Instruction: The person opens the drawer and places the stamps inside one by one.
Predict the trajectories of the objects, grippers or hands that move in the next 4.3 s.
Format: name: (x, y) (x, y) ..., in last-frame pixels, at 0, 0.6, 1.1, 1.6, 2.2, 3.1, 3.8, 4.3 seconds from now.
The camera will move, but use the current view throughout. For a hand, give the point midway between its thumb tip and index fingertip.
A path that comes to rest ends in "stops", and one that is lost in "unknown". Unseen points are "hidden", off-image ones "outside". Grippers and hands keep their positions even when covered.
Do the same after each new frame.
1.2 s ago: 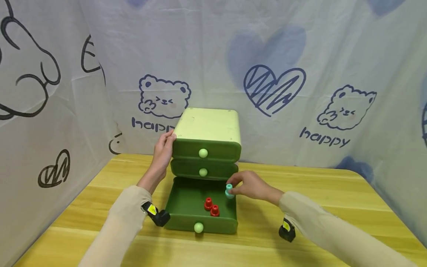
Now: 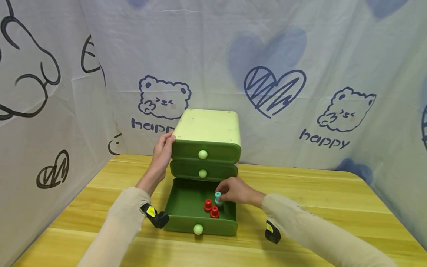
green drawer with round knob: (201, 212) (201, 212) (201, 212) (201, 212) (201, 212) (201, 209) (200, 196) (202, 189)
right hand: (215, 195) (214, 196) (216, 191) (213, 197) (201, 225) (196, 227) (196, 206) (200, 194)

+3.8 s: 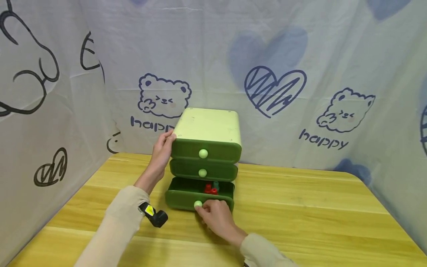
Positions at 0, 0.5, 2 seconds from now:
right hand: (196, 206) (200, 194) (228, 193)

